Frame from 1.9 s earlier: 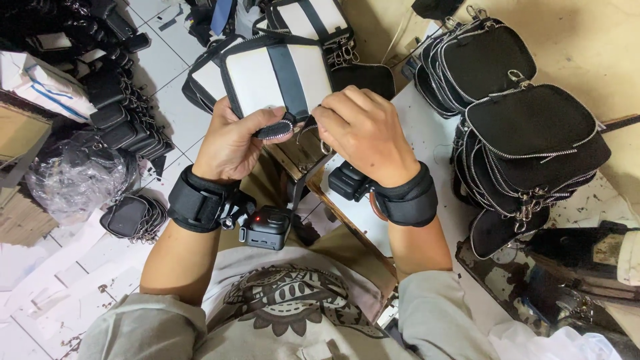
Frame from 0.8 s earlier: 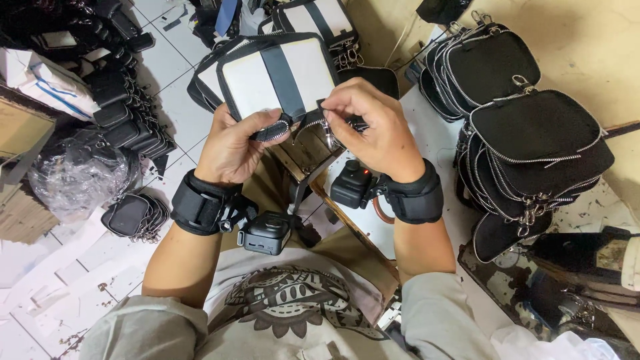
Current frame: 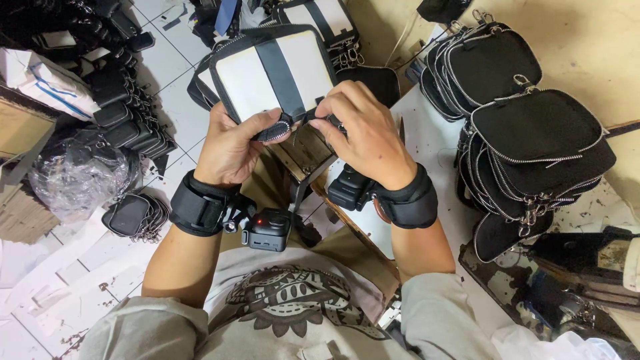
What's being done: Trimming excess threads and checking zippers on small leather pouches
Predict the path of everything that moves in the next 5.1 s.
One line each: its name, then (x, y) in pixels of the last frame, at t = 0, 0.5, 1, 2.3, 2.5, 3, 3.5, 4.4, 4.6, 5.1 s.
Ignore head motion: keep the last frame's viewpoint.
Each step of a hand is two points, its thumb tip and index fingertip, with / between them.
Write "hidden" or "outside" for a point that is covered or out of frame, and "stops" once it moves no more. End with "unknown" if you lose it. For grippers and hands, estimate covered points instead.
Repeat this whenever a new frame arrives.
black zippered pouch panel with white striped backing: (274, 78) (271, 77) (272, 82) (275, 86) (272, 86) (273, 86) (264, 89) (322, 148) (316, 143) (304, 138)
left hand: (274, 116)/(266, 96) (280, 114)/(270, 98) (272, 114)/(264, 97) (276, 118)/(270, 99) (271, 116)/(267, 96) (270, 117)/(264, 100) (257, 99)/(263, 98) (309, 135)/(304, 131) (302, 127)/(297, 129) (287, 121)/(286, 124)
right hand: (318, 121)/(316, 117) (324, 118)/(318, 119) (328, 115)/(320, 111) (319, 121)/(312, 116) (314, 122)/(311, 120) (328, 112)/(324, 106) (326, 111)/(310, 97) (377, 113)/(368, 103) (400, 121)/(401, 97) (392, 204)/(412, 175)

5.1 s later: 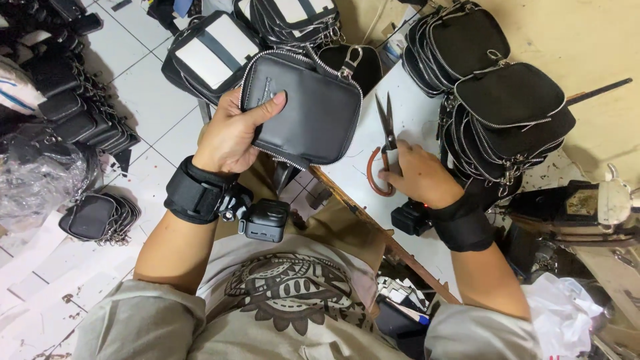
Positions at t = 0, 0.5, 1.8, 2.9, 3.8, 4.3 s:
black zippered pouch panel with white striped backing: (302, 108) (299, 107) (306, 128) (309, 147) (316, 144) (210, 39)
scissors with orange handles: (390, 146) (399, 142) (405, 144) (410, 151) (421, 143) (401, 134)
left hand: (285, 90)/(282, 95) (277, 92)/(277, 91) (287, 110)/(292, 103) (273, 169)/(272, 133) (270, 131)/(280, 134) (188, 44)/(193, 26)
right hand: (379, 175)/(395, 147) (397, 172)/(401, 133) (402, 166)/(397, 133) (400, 172)/(394, 139) (400, 167)/(408, 132) (399, 160)/(402, 132)

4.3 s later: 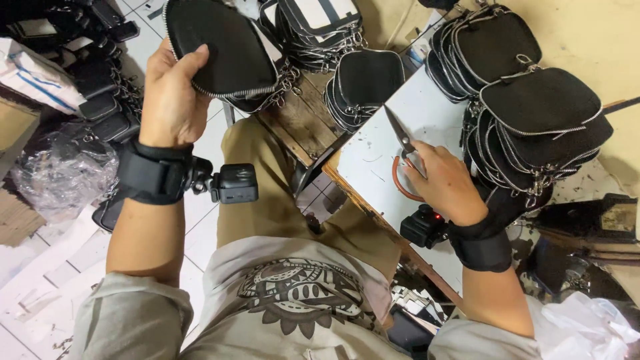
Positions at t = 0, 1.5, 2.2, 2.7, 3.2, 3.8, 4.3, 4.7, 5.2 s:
black zippered pouch panel with white striped backing: (222, 48) (252, 51) (241, 57) stops
scissors with orange handles: (407, 147) (433, 152) stops
black zippered pouch panel with white striped backing: (540, 101) (543, 82) (378, 80) (389, 106) (380, 117) (363, 123) (356, 127) stops
left hand: (200, 53)/(206, 36) (251, 106)/(272, 74) (345, 95)/(347, 71) (348, 111)/(347, 99) (338, 114)/(340, 104) (329, 120)/(335, 106) (321, 117)/(325, 105) stops
right hand: (408, 171)/(412, 143) (506, 110)/(514, 109) (455, 51)/(447, 56) (401, 79)/(400, 72) (401, 84)/(394, 77) (388, 94)/(384, 91) (384, 94)/(379, 89) (376, 99)/(371, 96) (372, 100)/(369, 101)

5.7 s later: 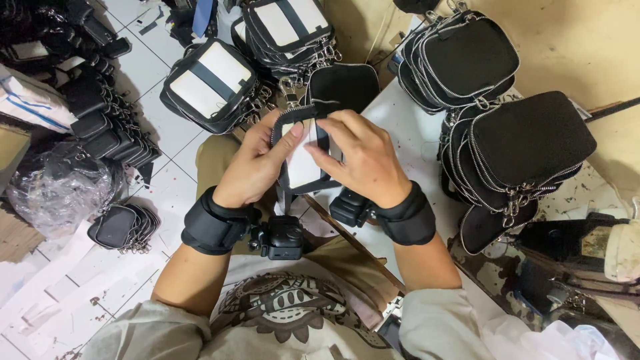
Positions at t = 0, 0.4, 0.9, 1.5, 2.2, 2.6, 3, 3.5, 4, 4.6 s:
left hand: (299, 124)/(303, 128) (293, 120)/(297, 129) (293, 117)/(295, 127) (299, 125)/(305, 127) (311, 133)/(313, 139) (305, 129)/(308, 130) (310, 133)/(310, 136) (307, 133)/(309, 135) (305, 132)/(308, 135) (302, 131)/(304, 137)
right hand: (312, 144)/(318, 125) (335, 129)/(331, 123) (333, 130)/(328, 130) (326, 136)/(317, 137) (333, 127)/(328, 127) (332, 127)/(327, 123) (329, 129)/(325, 130) (327, 128)/(323, 127) (332, 129)/(331, 127) (333, 127)/(327, 126)

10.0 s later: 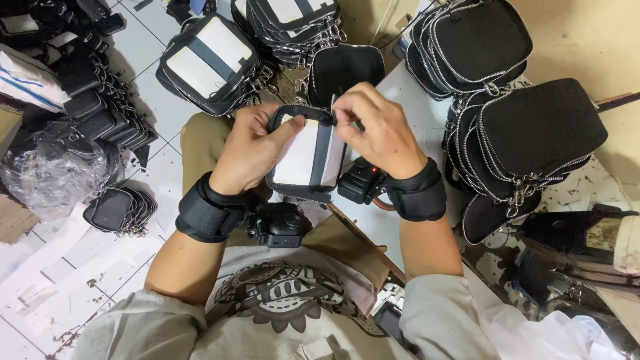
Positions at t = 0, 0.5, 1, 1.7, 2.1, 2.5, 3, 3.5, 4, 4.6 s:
scissors with orange handles: (383, 201) (383, 201) (383, 201) (383, 201) (383, 201) (383, 201) (383, 201) (383, 201) (398, 177) (402, 174)
left hand: (301, 120)/(302, 126) (303, 119)/(305, 127) (305, 125)/(307, 130) (303, 125)/(305, 126) (306, 121)/(308, 127) (306, 123)/(308, 127) (307, 124)/(310, 126) (296, 121)/(298, 122) (285, 118)/(285, 121) (290, 121)/(293, 114)
right hand: (341, 115)/(338, 115) (338, 115)/(334, 114) (331, 120)/(329, 126) (329, 120)/(324, 122) (331, 119)/(332, 123) (331, 120)/(327, 123) (332, 120)/(330, 124) (391, 122)/(396, 112) (404, 191)/(411, 162) (412, 209)/(413, 166)

